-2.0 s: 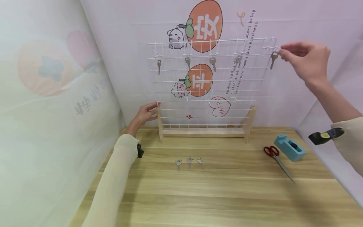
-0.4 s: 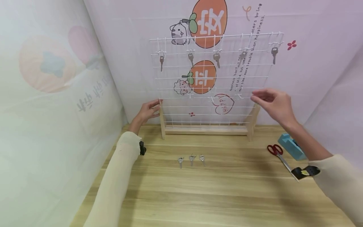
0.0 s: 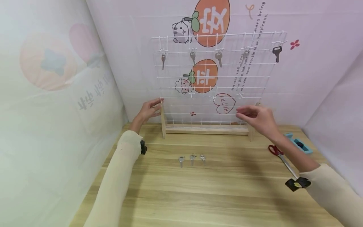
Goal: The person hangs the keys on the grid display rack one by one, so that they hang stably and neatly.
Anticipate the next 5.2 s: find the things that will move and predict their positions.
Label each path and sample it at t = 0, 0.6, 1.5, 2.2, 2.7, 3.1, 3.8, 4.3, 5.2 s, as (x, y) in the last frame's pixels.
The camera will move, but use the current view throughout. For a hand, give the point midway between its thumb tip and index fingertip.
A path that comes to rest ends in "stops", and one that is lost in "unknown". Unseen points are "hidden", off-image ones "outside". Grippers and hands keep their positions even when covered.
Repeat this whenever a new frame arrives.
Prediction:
silver key with ring: (181, 161) (181, 161) (181, 161) (181, 160) (184, 152) (188, 126) (191, 104) (192, 101) (192, 101)
right hand: (240, 114) (214, 131) (190, 150) (186, 155) (187, 146) (192, 122) (195, 99) (196, 95) (199, 95)

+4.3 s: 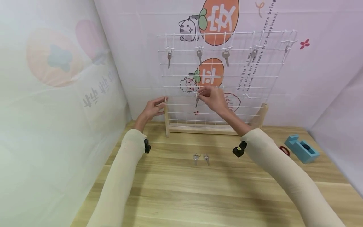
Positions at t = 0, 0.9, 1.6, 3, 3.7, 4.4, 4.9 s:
silver key with ring: (196, 159) (196, 159) (196, 159) (196, 159) (204, 145) (216, 122) (219, 108)
right hand: (202, 94) (205, 95) (207, 120) (203, 155) (209, 141) (222, 116) (226, 103)

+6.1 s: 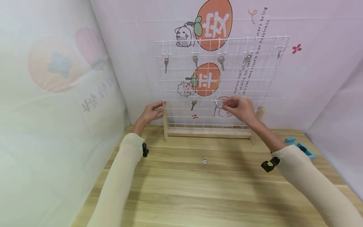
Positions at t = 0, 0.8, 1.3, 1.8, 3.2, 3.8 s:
silver key with ring: (205, 162) (205, 162) (205, 162) (205, 162) (217, 153) (239, 129)
right hand: (227, 106) (218, 135) (211, 152) (208, 159) (222, 147) (245, 125)

